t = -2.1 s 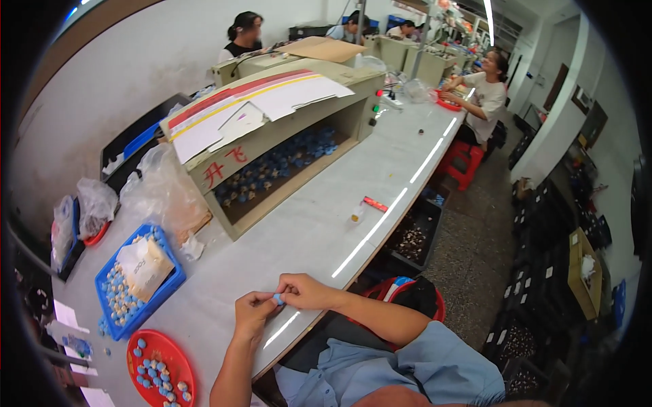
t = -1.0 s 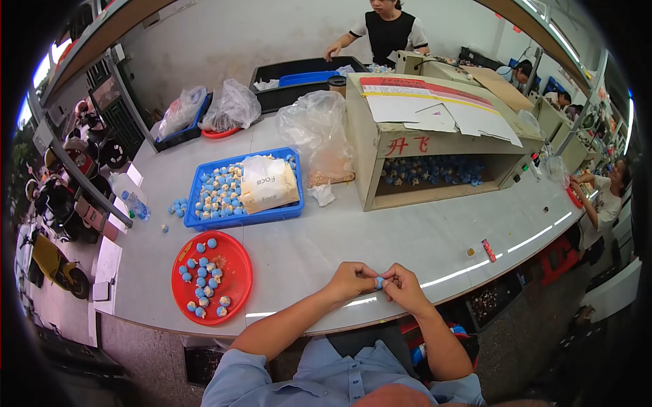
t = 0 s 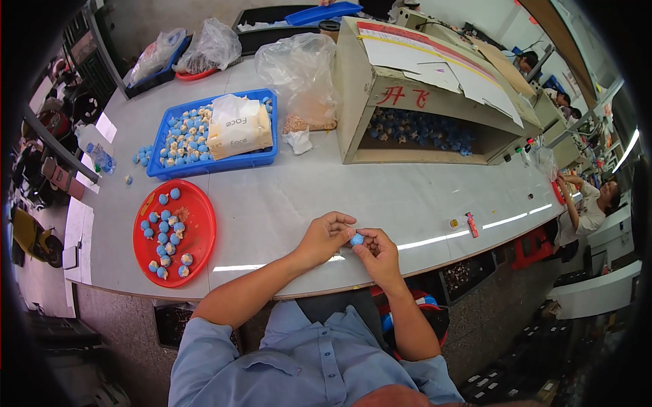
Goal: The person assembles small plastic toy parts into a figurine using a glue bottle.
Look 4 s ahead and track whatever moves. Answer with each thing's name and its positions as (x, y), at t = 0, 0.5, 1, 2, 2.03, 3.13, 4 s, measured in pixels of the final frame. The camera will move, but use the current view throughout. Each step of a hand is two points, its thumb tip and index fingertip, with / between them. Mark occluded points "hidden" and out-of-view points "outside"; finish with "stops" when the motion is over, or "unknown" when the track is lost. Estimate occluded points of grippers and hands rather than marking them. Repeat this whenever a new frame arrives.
left hand: (353, 228)/(355, 223) (357, 241)/(362, 238) (358, 243)/(364, 240) (352, 245)/(355, 240) (352, 245)/(355, 240) (354, 243)/(356, 240) (355, 251)/(352, 238)
right hand: (355, 245)/(358, 231) (352, 249)/(368, 239) unknown

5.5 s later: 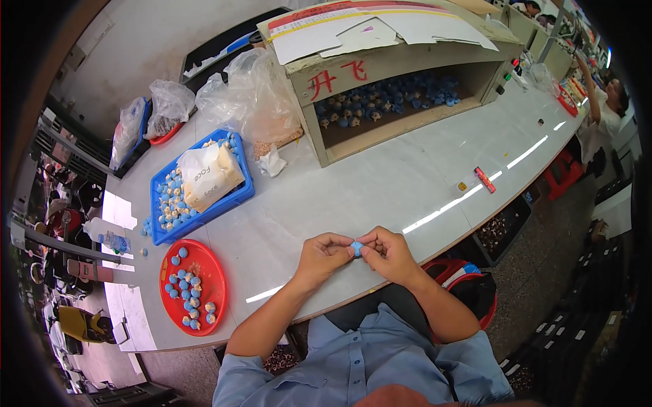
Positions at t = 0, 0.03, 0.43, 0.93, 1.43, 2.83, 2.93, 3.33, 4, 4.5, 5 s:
blue-haired figurine head: (357, 248) (356, 248) (358, 251) (360, 251) (359, 251) (368, 245) (366, 243) (366, 248) stops
left hand: (352, 249)/(352, 241) (352, 249)/(352, 241) (355, 250)/(354, 246) (355, 249)/(354, 245) (356, 250)/(356, 246) (362, 242)/(362, 235) (360, 240)/(360, 232) (358, 238)/(359, 228) (363, 252)/(370, 236) stops
right hand: (364, 249)/(362, 244) (364, 249)/(362, 244) (364, 251)/(363, 247) (364, 250)/(365, 246) (365, 250)/(367, 247) (374, 243)/(372, 236) (372, 245)/(369, 234) (366, 256)/(367, 238) (366, 255)/(376, 236) (364, 256)/(377, 241) (361, 257)/(378, 247)

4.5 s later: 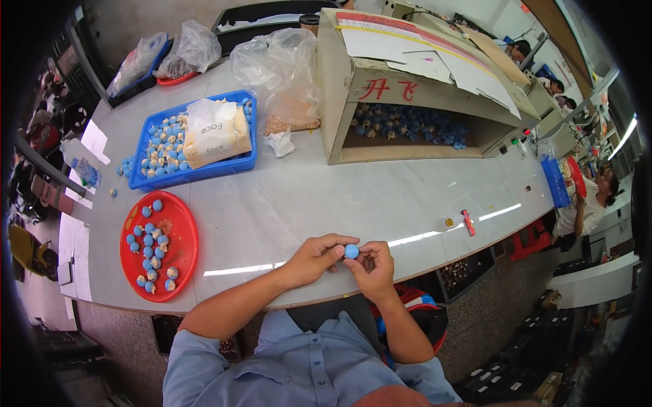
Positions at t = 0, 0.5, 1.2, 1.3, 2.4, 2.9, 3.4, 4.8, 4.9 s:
blue-haired figurine head: (351, 251) (351, 254) (347, 247) (346, 247) (337, 254) (338, 253) (334, 247) hidden hidden
left hand: (345, 247)/(358, 242) (347, 247)/(359, 244) (345, 255)/(346, 240) (345, 255)/(346, 240) (346, 264)/(339, 247) (343, 262)/(338, 245) (340, 255)/(330, 239) (375, 172)/(375, 166) (374, 146)/(376, 141)
right hand: (345, 260)/(362, 249) (341, 260)/(361, 255) (350, 254)/(356, 245) (350, 254)/(356, 245) (350, 256)/(343, 244) (348, 255)/(347, 243) (360, 244)/(355, 234) (349, 244)/(345, 237) (347, 244)/(344, 236)

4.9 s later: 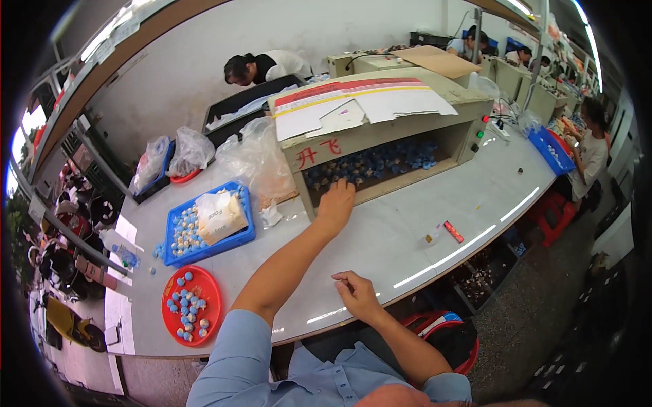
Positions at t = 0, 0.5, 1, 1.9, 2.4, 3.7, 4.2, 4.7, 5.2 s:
blue and cream figurine head: hidden hidden (330, 274) (327, 293) (328, 298) (324, 288) (326, 293) stops
small translucent glue bottle: (433, 235) (433, 235) (433, 235) (380, 265) (379, 266) (362, 287) (353, 296) (346, 297) (347, 296)
left hand: (348, 196)/(348, 191) (345, 191)/(346, 192) (331, 280)/(335, 268) (333, 298)/(332, 289) (333, 303)/(332, 295) (327, 292)/(328, 283) (329, 298)/(331, 291) stops
right hand: (339, 282)/(336, 277) (338, 282)/(335, 277) (432, 242)/(452, 226) (375, 267)/(378, 256) (374, 269)/(376, 258) (355, 293)/(357, 277) (348, 298)/(349, 286) (342, 300)/(343, 288) (342, 298)/(343, 287)

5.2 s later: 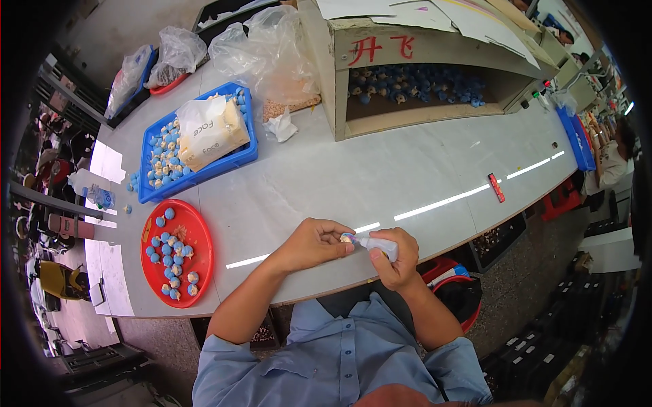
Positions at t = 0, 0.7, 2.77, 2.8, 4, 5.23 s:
blue and cream figurine head: (346, 239) (344, 236) hidden hidden (341, 235) (341, 227)
small translucent glue bottle: (380, 247) (377, 253) (377, 253) (377, 253) (377, 252) (483, 204)
right hand: (374, 249)/(376, 235) (369, 253)/(375, 241) (363, 252)/(373, 240) (364, 252)/(373, 240) (364, 252)/(373, 239) (471, 200)/(481, 196)

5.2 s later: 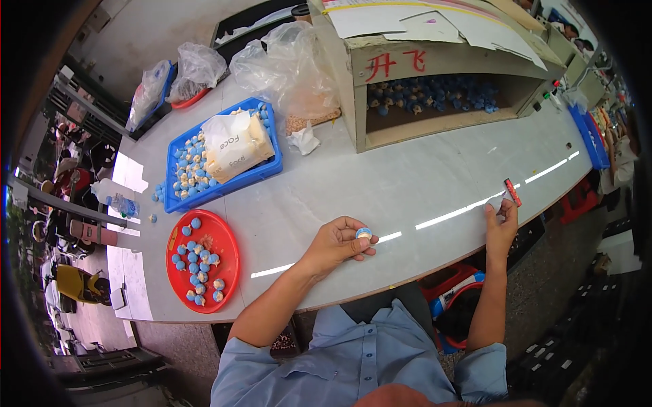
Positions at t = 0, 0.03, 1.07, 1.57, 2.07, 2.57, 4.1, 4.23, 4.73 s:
blue and cream figurine head: (364, 235) (364, 235) (371, 229) (364, 229) (362, 225) stops
small translucent glue bottle: (499, 209) (498, 209) (488, 202) stops
small blue plastic hair piece: hidden hidden hidden hidden hidden (397, 206) (397, 221) (394, 227) (408, 218)
left hand: (368, 237)/(365, 230) (368, 237)/(365, 229) (362, 226)/(369, 223) (355, 227)/(369, 225) (351, 221)/(364, 218) stops
right hand: (488, 205)/(497, 201) (487, 205)/(497, 201) (381, 233)/(385, 230) (392, 218)/(393, 212) (444, 117)/(448, 116) (403, 207)/(407, 205) (398, 225)/(396, 214) (398, 229)/(396, 220) (411, 219)/(402, 209)

